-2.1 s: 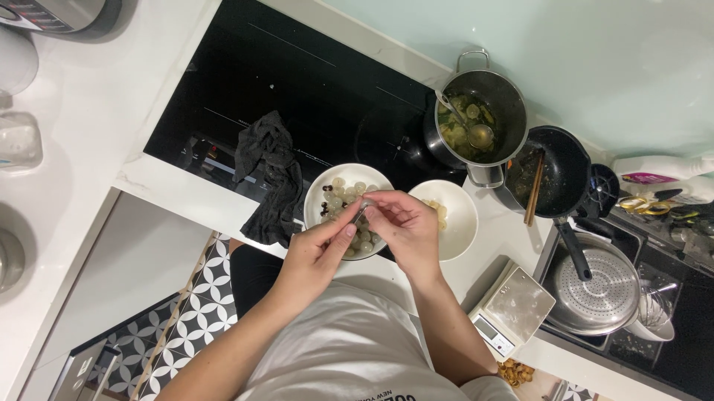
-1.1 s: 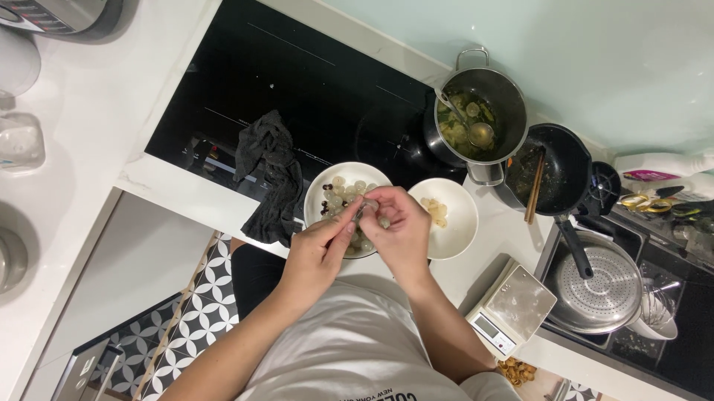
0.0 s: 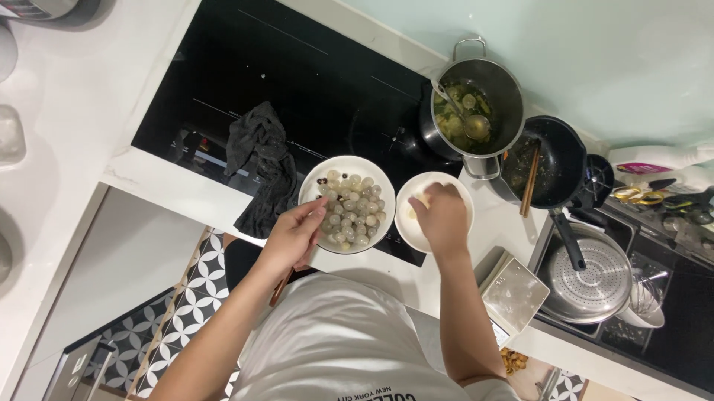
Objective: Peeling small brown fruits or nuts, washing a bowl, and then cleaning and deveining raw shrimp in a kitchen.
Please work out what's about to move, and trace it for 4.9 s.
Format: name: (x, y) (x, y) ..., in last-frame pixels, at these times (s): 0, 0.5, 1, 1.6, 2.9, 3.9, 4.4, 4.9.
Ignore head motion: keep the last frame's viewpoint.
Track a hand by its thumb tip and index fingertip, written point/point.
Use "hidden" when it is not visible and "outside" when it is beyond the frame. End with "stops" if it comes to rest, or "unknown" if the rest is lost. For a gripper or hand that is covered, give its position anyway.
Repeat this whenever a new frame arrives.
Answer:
small knife with wooden handle: (301, 244) (330, 209) (338, 214) (345, 221) stops
peeled longan fruit: hidden hidden (350, 206) (359, 209) (365, 203) (359, 203) (372, 211) hidden
left hand: (321, 212)/(327, 198) (328, 215)/(334, 207) (338, 223)/(342, 202) (347, 233)/(352, 199) (351, 231)/(357, 198) (342, 232)/(350, 194) (350, 226)/(354, 200) (347, 225)/(341, 205)
right hand: (411, 198)/(421, 192) (365, 218)/(368, 196) (354, 211)/(346, 193) (361, 217)/(358, 195) (366, 212)/(363, 193) (358, 207)/(358, 199) (378, 205)/(375, 202) (427, 225)/(428, 217)

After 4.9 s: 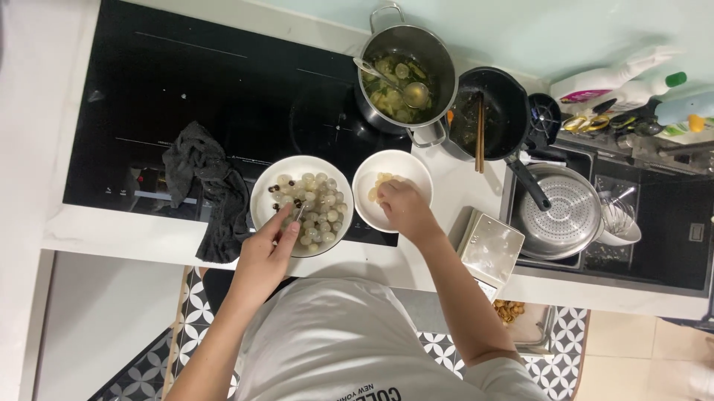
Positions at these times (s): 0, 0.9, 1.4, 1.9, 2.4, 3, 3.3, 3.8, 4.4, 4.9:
small knife with wooden handle: (297, 216) (304, 234) (302, 245) (308, 242) (303, 241) (302, 237) (304, 232) (309, 224) (266, 221) (272, 213)
peeled longan fruit: hidden (323, 215) (320, 229) (325, 228) (324, 227) (322, 222) (324, 217) (322, 210) hidden hidden
left hand: (297, 225)/(289, 205) (308, 248)/(307, 209) (313, 258)/(294, 206) (316, 253)/(297, 202) (313, 251)/(297, 204) (312, 245)/(300, 199) (313, 241)/(303, 197) (308, 238)/(311, 210) (284, 216)/(266, 196) (277, 221)/(274, 205)
right hand: (384, 204)/(383, 196) (339, 213)/(322, 201) (330, 229)/(314, 216) (326, 234)/(310, 223) (329, 230)/(316, 221) (327, 228)/(314, 219) (326, 228)/(313, 220) (329, 216)/(320, 209) (373, 189)/(374, 181) (326, 219)/(318, 208)

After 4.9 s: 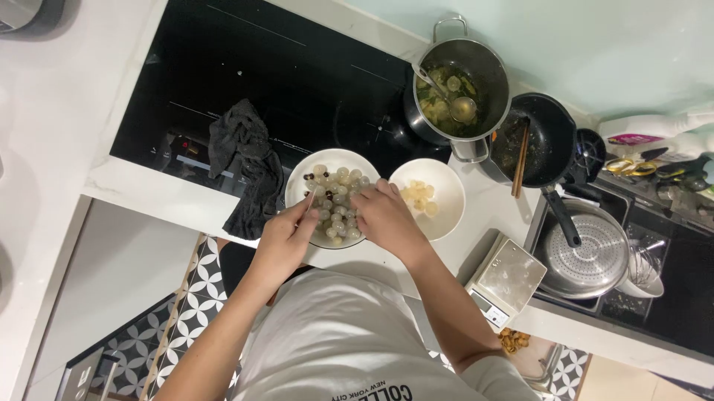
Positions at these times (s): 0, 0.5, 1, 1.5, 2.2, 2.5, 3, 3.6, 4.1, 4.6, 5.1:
small knife with wooden handle: (310, 204) (335, 217) (339, 217) (331, 208) (340, 212) (333, 208) (344, 213) (345, 205) stops
peeled longan fruit: hidden (352, 202) (353, 201) (346, 199) (350, 199) (348, 192) (356, 195) stops
left hand: (314, 213)/(312, 197) (339, 232)/(340, 196) (339, 233)/(342, 197) (333, 221)/(336, 190) (341, 225)/(341, 189) (330, 222)/(332, 187) (344, 229)/(348, 191) (340, 217)/(347, 185) (347, 227)/(351, 189) (343, 217)/(348, 182) (348, 222)/(354, 187)
right hand: (359, 219)/(355, 208) (354, 214)/(353, 193) (356, 213)/(351, 190) (347, 206)/(353, 182) (352, 205)/(353, 187) (349, 197)/(354, 179) (361, 206)/(358, 184) (358, 198)/(354, 177) stops

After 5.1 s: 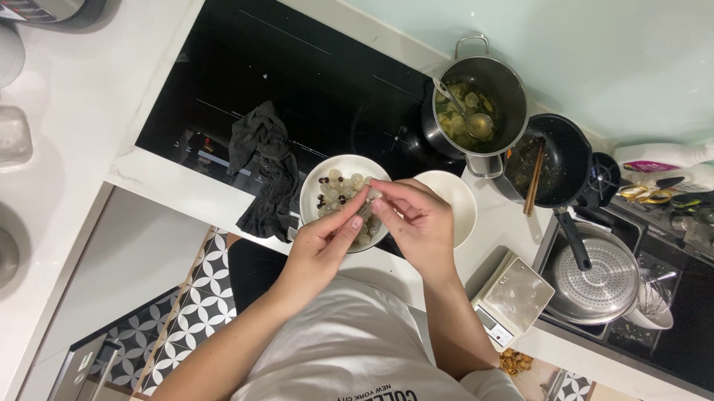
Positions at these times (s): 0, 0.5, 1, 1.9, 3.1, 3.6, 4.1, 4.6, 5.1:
small knife with wooden handle: (363, 211) (353, 208) (356, 214) (334, 206) (346, 204) (356, 212) (357, 206) (360, 211) (353, 202)
peeled longan fruit: (374, 195) (364, 197) (368, 208) hidden hidden hidden hidden hidden hidden
left hand: (361, 224)/(368, 191) (351, 221)/(357, 186) (354, 222)/(360, 191) (332, 211)/(339, 204) (345, 218)/(349, 186) (355, 228)/(362, 193) (355, 218)/(360, 184) (359, 225)/(365, 188) (351, 216)/(357, 183)
right hand: (375, 204)/(374, 181) (371, 203)/(363, 183) (369, 204)/(362, 199) (350, 235)/(349, 223) (368, 203)/(367, 179) (372, 207)/(371, 186) (373, 198)/(379, 179) (375, 205)/(373, 183) (368, 198)/(368, 181)

